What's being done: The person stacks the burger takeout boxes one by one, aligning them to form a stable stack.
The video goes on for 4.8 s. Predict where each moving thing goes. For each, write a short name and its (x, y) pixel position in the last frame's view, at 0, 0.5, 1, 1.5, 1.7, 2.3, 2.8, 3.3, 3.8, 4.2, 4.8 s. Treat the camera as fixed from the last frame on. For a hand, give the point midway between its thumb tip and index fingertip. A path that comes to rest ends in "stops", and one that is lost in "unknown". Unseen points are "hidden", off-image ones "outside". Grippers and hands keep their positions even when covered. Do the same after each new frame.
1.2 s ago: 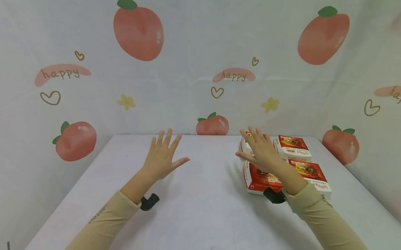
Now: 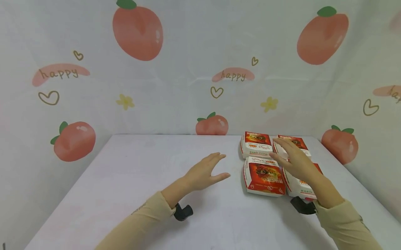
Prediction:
red and white burger box: (264, 176) (264, 176) (264, 176) (264, 176) (264, 176) (264, 177) (263, 178) (254, 177) (241, 173) (224, 172) (207, 176)
left hand: (226, 166) (246, 174) (258, 176) (259, 177) (261, 177) (259, 178) (256, 178) (246, 176) (232, 174) (216, 173) (197, 179)
right hand: (271, 148) (285, 152) (295, 154) (301, 157) (303, 158) (308, 160) (309, 166) (307, 172) stops

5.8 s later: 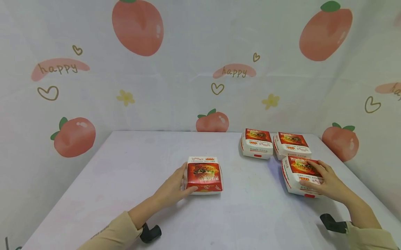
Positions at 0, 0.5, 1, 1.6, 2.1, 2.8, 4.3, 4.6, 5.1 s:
red and white burger box: (305, 176) (304, 176) (304, 176) (305, 176) (304, 174) (299, 167) (262, 153) (254, 153) (243, 152)
right hand: (306, 172) (305, 173) (305, 174) (305, 174) (306, 172) (300, 165) (263, 151) (254, 152) (243, 151)

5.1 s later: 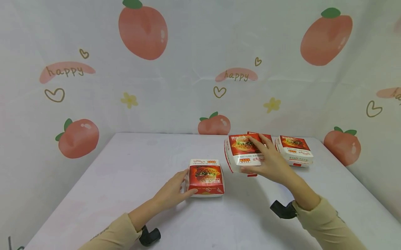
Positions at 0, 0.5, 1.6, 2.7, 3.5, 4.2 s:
red and white burger box: (206, 178) (205, 178) (206, 184) (206, 189) stops
red and white burger box: (245, 154) (236, 155) (212, 161) (207, 163) stops
right hand: (245, 153) (234, 154) (210, 160) (204, 162) stops

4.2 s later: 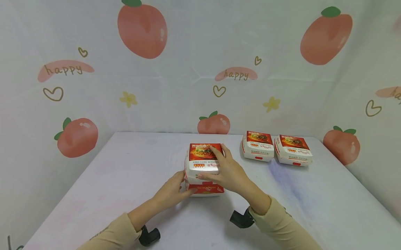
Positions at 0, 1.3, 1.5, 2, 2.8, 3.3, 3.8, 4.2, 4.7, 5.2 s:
left hand: (193, 182) (187, 173) (187, 171) stops
right hand: (203, 162) (221, 153) (230, 150) (252, 146) (276, 146) (293, 148) (306, 152) stops

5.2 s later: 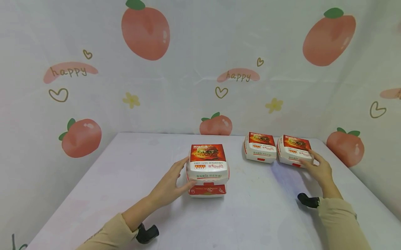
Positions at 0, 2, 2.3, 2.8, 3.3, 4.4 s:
red and white burger box: (295, 151) (295, 142) (293, 139) (290, 135) (284, 133) (265, 129)
right hand: (307, 154) (307, 146) (306, 143) (304, 140) (297, 137) (279, 134)

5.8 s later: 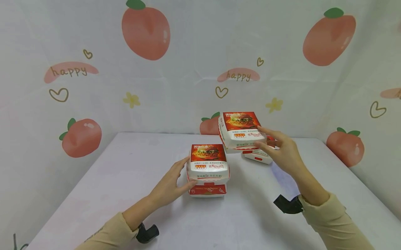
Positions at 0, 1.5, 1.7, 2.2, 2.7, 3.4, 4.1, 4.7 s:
red and white burger box: (242, 131) (219, 140) (217, 140) (213, 142) stops
right hand: (256, 136) (232, 146) (230, 146) (226, 147) (225, 148) stops

